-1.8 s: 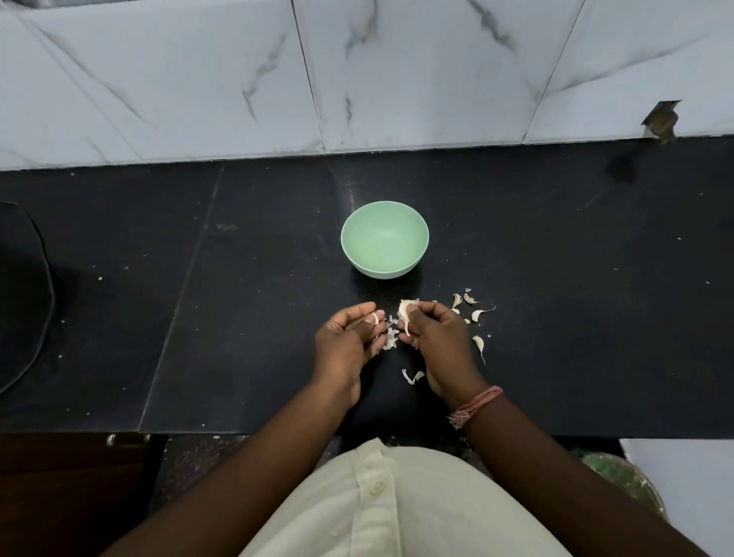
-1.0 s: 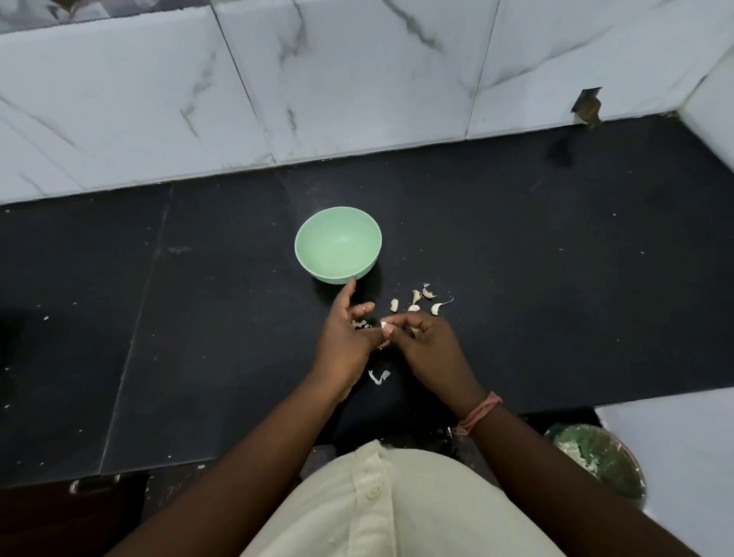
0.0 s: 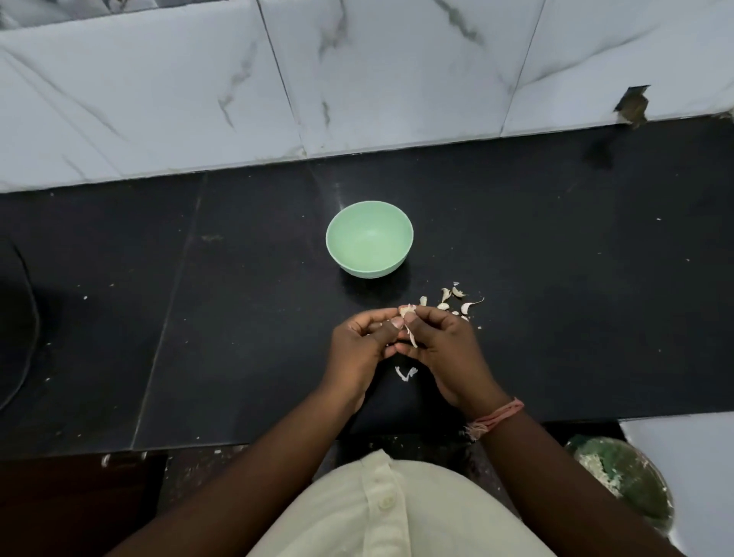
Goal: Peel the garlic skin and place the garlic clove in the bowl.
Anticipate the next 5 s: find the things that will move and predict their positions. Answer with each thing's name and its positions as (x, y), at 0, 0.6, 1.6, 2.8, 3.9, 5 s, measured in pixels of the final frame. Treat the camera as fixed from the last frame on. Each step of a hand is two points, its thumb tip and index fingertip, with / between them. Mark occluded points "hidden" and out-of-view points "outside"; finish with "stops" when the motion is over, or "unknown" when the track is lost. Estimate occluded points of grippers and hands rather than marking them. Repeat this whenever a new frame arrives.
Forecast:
garlic bulb piece: (407, 319) (390, 329) (377, 317) (370, 315) (374, 320) (374, 322)
left hand: (399, 324)/(401, 315) (384, 330)/(386, 325) (371, 315)/(371, 307) (368, 319)/(374, 305) (370, 317)/(376, 311) (372, 312)/(376, 309)
right hand: (407, 317)/(399, 313) (394, 327)/(393, 323) (387, 319)/(379, 318) (373, 318)/(370, 315) (386, 313)/(376, 326) (439, 298)/(433, 293)

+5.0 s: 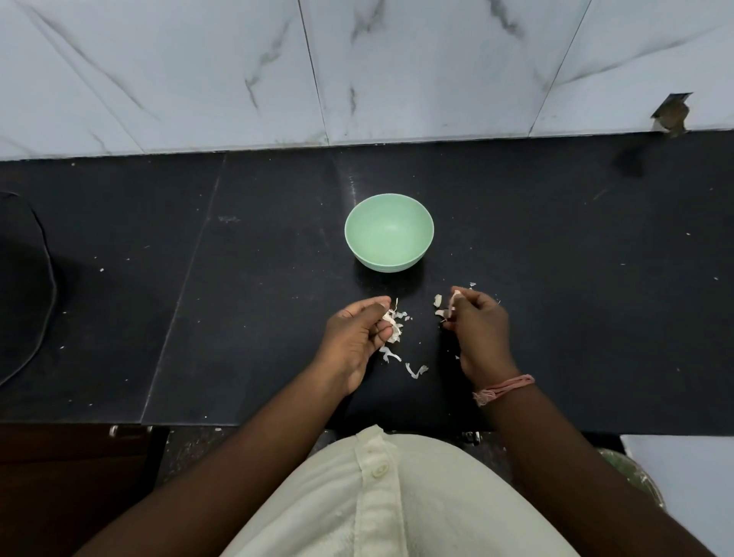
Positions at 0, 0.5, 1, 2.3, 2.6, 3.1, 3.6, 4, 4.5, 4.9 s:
garlic bulb piece: (389, 317) (391, 314) (387, 312) (380, 315) (390, 307) (382, 300) (387, 304) stops
left hand: (388, 307)/(392, 304) (388, 309)/(392, 305) (385, 319)/(389, 306) (376, 321)/(381, 311) (382, 300)/(382, 305) (379, 305)/(385, 296) (372, 307)/(380, 302) (383, 321)/(385, 308) (381, 306)/(385, 304) (392, 310)/(389, 294)
right hand: (457, 298)/(450, 292) (446, 293)/(446, 284) (391, 319)/(389, 316) (389, 319)/(379, 320) (388, 317)/(382, 298) (391, 302)/(377, 301) (394, 310)/(386, 310) (401, 305)/(393, 302) (392, 311)/(392, 304) (398, 308)/(389, 301)

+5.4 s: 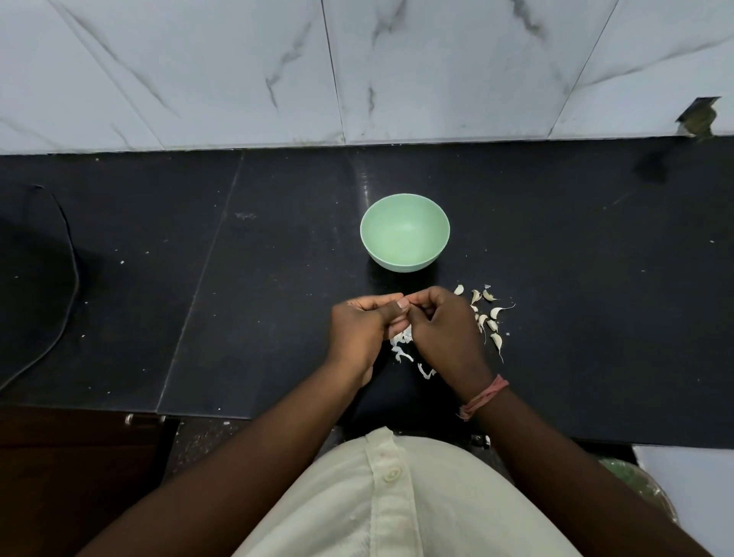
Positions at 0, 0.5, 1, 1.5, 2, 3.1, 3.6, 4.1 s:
garlic bulb piece: (405, 302) (397, 313) (402, 311) (415, 324) (460, 324) hidden hidden hidden
papery garlic skin scraps: (401, 343) (401, 343) (401, 343) (401, 343) hidden (397, 326) (381, 320) (389, 307)
left hand: (405, 304)/(403, 302) (392, 312)/(394, 313) (394, 312)/(398, 310) (413, 314)/(412, 312) (452, 322)/(457, 319) (395, 335)/(401, 309) (374, 308)/(377, 311) (452, 327)/(451, 299)
right hand: (410, 307)/(403, 303) (403, 319)/(396, 316) (412, 311)/(402, 309) (450, 311)/(449, 314) (456, 331)/(456, 316) (416, 382)/(408, 328) (386, 336)/(391, 301) (496, 342)/(498, 338)

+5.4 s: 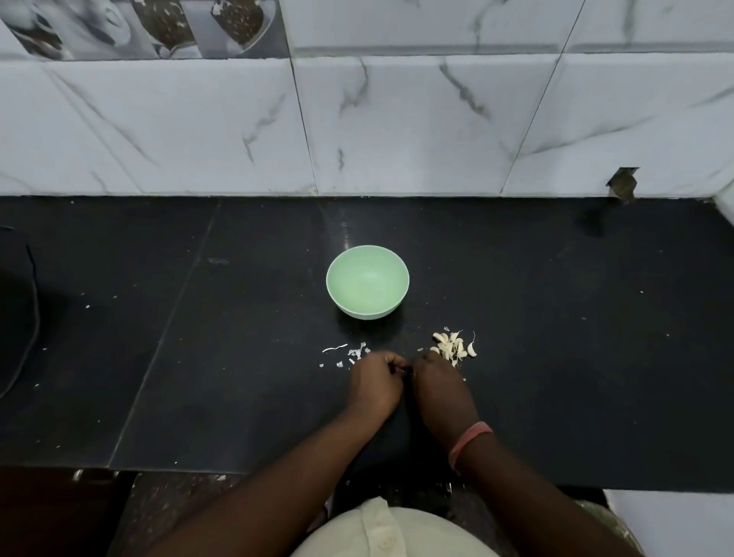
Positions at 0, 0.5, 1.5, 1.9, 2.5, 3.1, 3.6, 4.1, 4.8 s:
single garlic clove: hidden (408, 361) (388, 369) (390, 357) (389, 359) (384, 358) (389, 359) (376, 371) (377, 370)
left hand: (395, 374)/(409, 367) (393, 369)/(406, 361) (379, 374)/(387, 371) (383, 362)/(390, 362) (385, 364)/(392, 371) (378, 366)/(382, 372) (367, 369)/(374, 369) (370, 370)/(374, 367) (372, 368)/(379, 371)
right hand: (414, 370)/(411, 374) (418, 362)/(410, 366) (399, 373)/(390, 373) (399, 362)/(393, 361) (401, 363)/(392, 362) (386, 365)/(381, 361) (391, 363)/(387, 360) (385, 370)/(383, 359) (385, 370)/(391, 356)

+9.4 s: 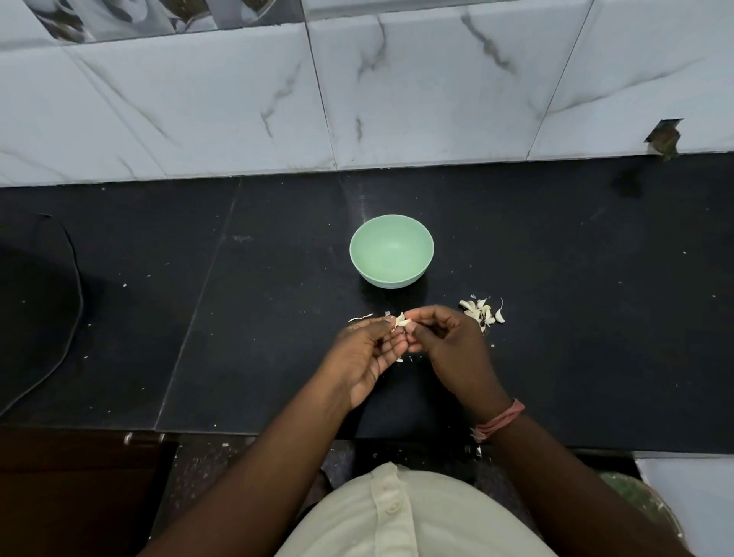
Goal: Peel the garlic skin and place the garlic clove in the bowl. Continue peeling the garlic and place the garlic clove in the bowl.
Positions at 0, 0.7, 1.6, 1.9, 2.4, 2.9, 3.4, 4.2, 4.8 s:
single garlic clove: (403, 322) (399, 331) (384, 314) (381, 314) (391, 308) (389, 307) (392, 307) (392, 278) (393, 258)
left hand: (396, 323)/(401, 323) (397, 331)/(400, 328) (374, 312)/(391, 321) (371, 309)/(386, 324) (373, 326)/(375, 313) (384, 313)/(388, 305) (389, 313)/(392, 300) (376, 286)/(380, 277) (361, 296)/(371, 283)
right hand: (412, 328)/(406, 320) (403, 332)/(398, 323) (405, 310)/(396, 300) (388, 320)/(383, 303) (395, 312)/(392, 311) (403, 310)/(401, 307) (397, 310)/(395, 306) (399, 279)/(395, 281) (428, 265)/(417, 258)

